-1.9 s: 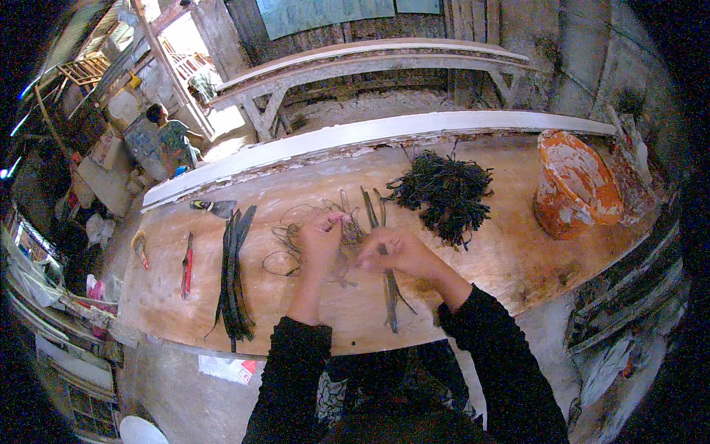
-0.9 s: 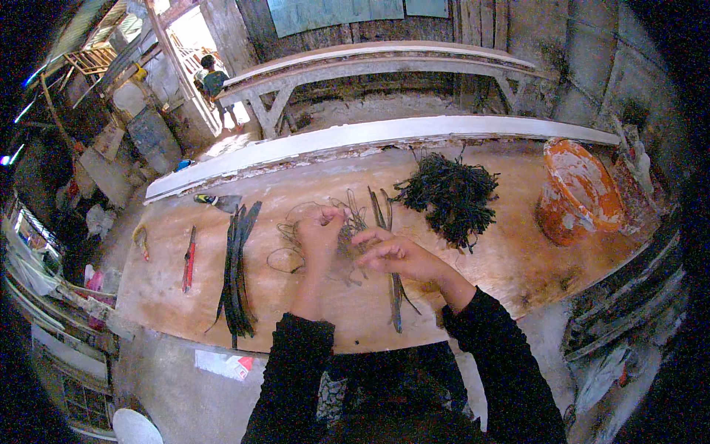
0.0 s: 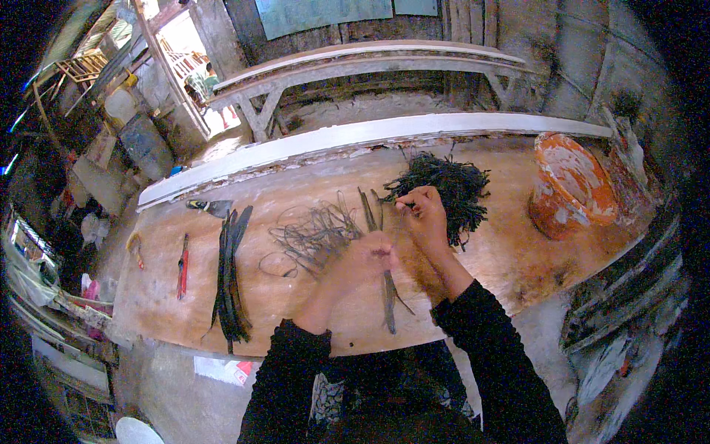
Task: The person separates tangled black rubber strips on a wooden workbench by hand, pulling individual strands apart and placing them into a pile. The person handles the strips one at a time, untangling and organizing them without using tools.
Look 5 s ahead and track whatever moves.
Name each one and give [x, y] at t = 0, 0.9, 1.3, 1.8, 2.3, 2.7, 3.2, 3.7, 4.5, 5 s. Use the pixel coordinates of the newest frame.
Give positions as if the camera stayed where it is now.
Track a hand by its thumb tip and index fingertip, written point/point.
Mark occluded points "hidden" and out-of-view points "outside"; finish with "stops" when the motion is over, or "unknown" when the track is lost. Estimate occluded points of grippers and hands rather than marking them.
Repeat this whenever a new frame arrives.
thin black rubber loop: [394, 231] [377, 226] [400, 232] [348, 222] [323, 231] hidden hidden hidden hidden hidden
small bunch of black rubber strips: [387, 280] [387, 280] [387, 280] [387, 280] [387, 280] [382, 261] stops
single black rubber strip: hidden hidden hidden hidden hidden hidden hidden [383, 250] [348, 211] [369, 186]
left hand: [394, 261]/[390, 258] [363, 231]/[363, 228] [404, 265]/[397, 263] [324, 210]/[323, 211] [315, 209]/[317, 211] [292, 206]/[289, 202] [346, 223]/[355, 205] [353, 233]/[361, 219] [296, 213]/[301, 199] [300, 216]/[307, 201]
right hand: [402, 204]/[405, 201] [385, 219]/[393, 217] [398, 203]/[404, 204] [379, 227]/[387, 229] [354, 265]/[363, 261] [378, 247]/[381, 227] [382, 236]/[384, 224] [376, 242]/[376, 232] [394, 218]/[390, 217] [445, 177]/[436, 167]

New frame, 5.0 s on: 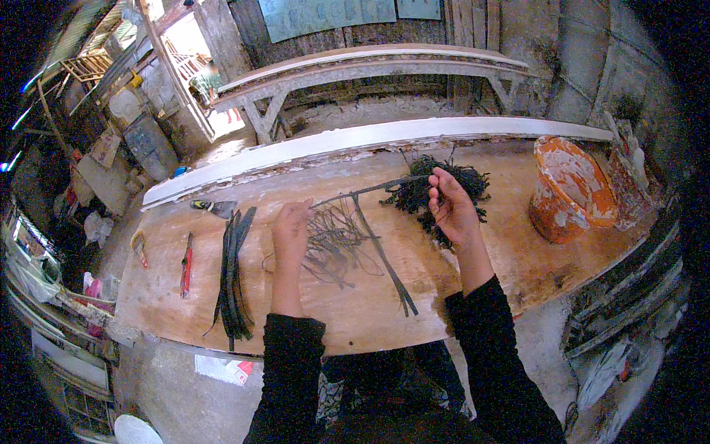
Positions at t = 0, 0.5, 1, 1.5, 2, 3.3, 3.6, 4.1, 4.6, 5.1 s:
single black rubber strip: [372, 188] [372, 186] [374, 178] [381, 181] [382, 181] [381, 188] [375, 186] [378, 197] [377, 199] [397, 224]
left hand: [303, 217]/[310, 202] [313, 216]/[313, 210] [363, 226]/[364, 227] [369, 232]/[371, 231] [370, 233]/[371, 228] [373, 241]/[375, 235] [366, 232]/[373, 233] [365, 234]/[372, 239] [376, 249]/[375, 243] [385, 267]/[383, 264]
right hand: [446, 180]/[437, 170] [449, 179]/[441, 165] [382, 226]/[378, 225] [377, 232]/[379, 233] [377, 230]/[382, 231] [377, 233]/[384, 236] [376, 235]/[382, 234] [374, 238]/[382, 238] [377, 231]/[384, 230] [413, 196]/[405, 187]

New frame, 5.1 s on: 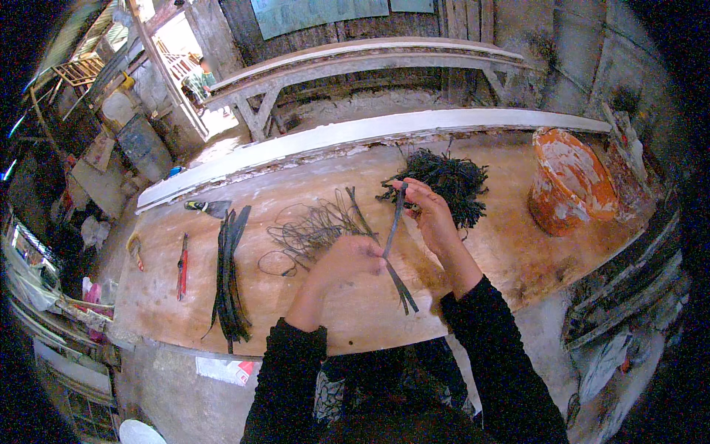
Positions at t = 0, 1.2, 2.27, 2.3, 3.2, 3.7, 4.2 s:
single black rubber strip: [395, 220] [329, 215] [345, 200] [346, 200] [380, 196] [391, 206] [391, 207]
left hand: [384, 264]/[382, 261] [356, 228]/[362, 224] [360, 229]/[351, 228] [361, 229]/[352, 228] [360, 234]/[365, 227] [363, 232]/[358, 215] [363, 230]/[356, 215]
right hand: [411, 191]/[402, 182] [374, 230]/[378, 228] [376, 232]/[374, 235] [377, 231]/[374, 233] [372, 246]/[361, 235] [380, 236]/[373, 230] [374, 235]/[372, 230]

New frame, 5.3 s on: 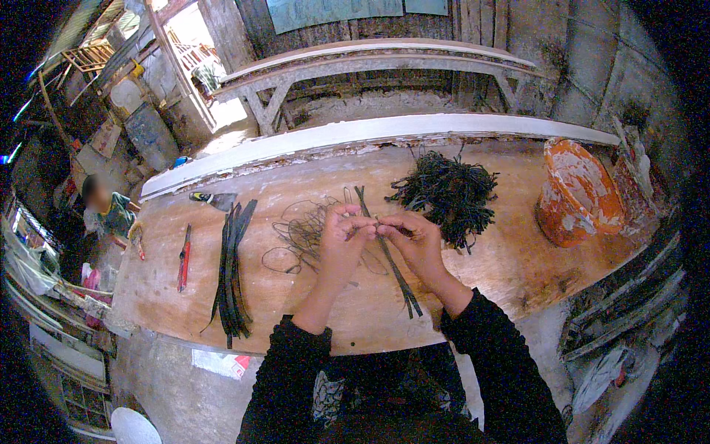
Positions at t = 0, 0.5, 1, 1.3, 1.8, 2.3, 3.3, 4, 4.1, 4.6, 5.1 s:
single black rubber strip: [378, 224] [377, 227] [378, 225] [380, 229] [383, 227] [380, 227] [376, 224] [377, 220] [375, 221] [394, 220] [380, 214]
left hand: [372, 228]/[358, 209] [374, 233]/[360, 211] [371, 224]/[363, 215] [376, 229]/[375, 226] [378, 235]/[380, 227] [376, 232]/[379, 226] [362, 220]/[368, 219] [366, 226]/[366, 231] [365, 225]/[362, 232] [386, 246]/[385, 218] [357, 222]/[354, 213]
right hand: [384, 230]/[383, 222] [382, 232]/[386, 228] [384, 226]/[383, 226] [388, 231]/[385, 230] [388, 230]/[390, 228] [387, 230]/[383, 230] [383, 231]/[391, 223] [379, 235]/[392, 230] [377, 236]/[389, 231] [399, 212]/[398, 209] [409, 204]/[402, 197]

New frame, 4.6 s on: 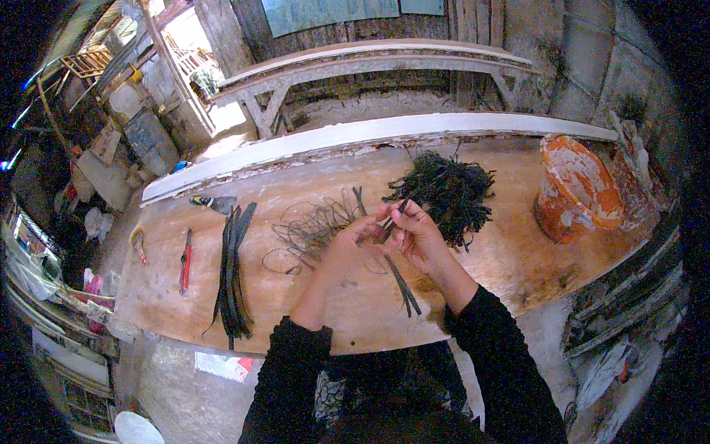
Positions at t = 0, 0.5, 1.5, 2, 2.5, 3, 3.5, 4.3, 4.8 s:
single black rubber strip: [392, 220] [378, 214] [370, 214] [363, 229] [394, 224] [345, 232] [366, 230] [379, 214] [360, 230]
left hand: [384, 246]/[383, 218] [355, 222]/[352, 213] [340, 217]/[337, 215] [340, 215]/[339, 216] [381, 251]/[376, 245] [327, 212]/[327, 210] [347, 220]/[346, 218] [357, 222]/[352, 224] [343, 217]/[343, 215]
right hand: [396, 211]/[394, 209] [405, 203]/[398, 197] [398, 216]/[400, 215] [380, 251]/[380, 248] [407, 202]/[410, 198] [374, 265]/[373, 260] [383, 251]/[389, 244] [404, 208]/[406, 207] [384, 250]/[384, 244]

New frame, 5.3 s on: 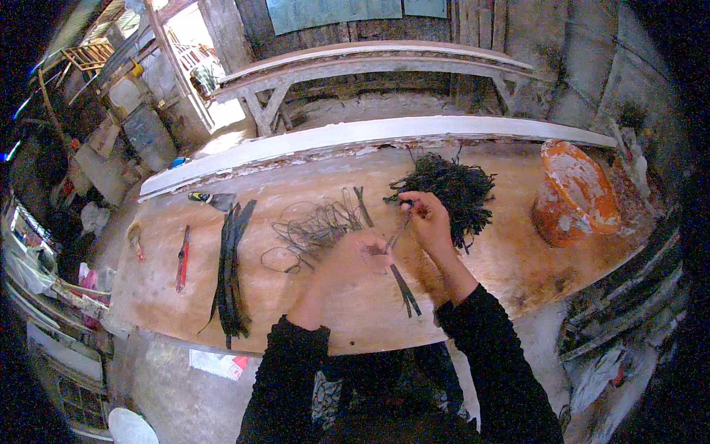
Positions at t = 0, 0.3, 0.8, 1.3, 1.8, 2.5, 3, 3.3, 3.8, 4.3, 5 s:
single black rubber strip: [398, 230] [385, 219] [358, 235] [407, 237] [370, 218] [383, 223] [401, 227] [360, 226] [350, 245] [358, 241] [400, 228]
left hand: [394, 262]/[385, 260] [362, 230]/[360, 229] [338, 215]/[338, 214] [404, 265]/[399, 264] [339, 216]/[336, 215] [366, 235]/[366, 233] [392, 252]/[385, 254] [336, 211]/[333, 210] [340, 217]/[344, 216] [355, 222]/[355, 220] [390, 255]/[391, 254]
right hand: [406, 207]/[405, 202] [404, 208]/[406, 205] [381, 257]/[382, 254] [404, 206]/[412, 206] [396, 219]/[398, 217] [395, 220]/[408, 222] [412, 202]/[413, 200] [384, 241]/[385, 235] [365, 276]/[363, 272] [369, 259]/[372, 257] [407, 203]/[412, 203]

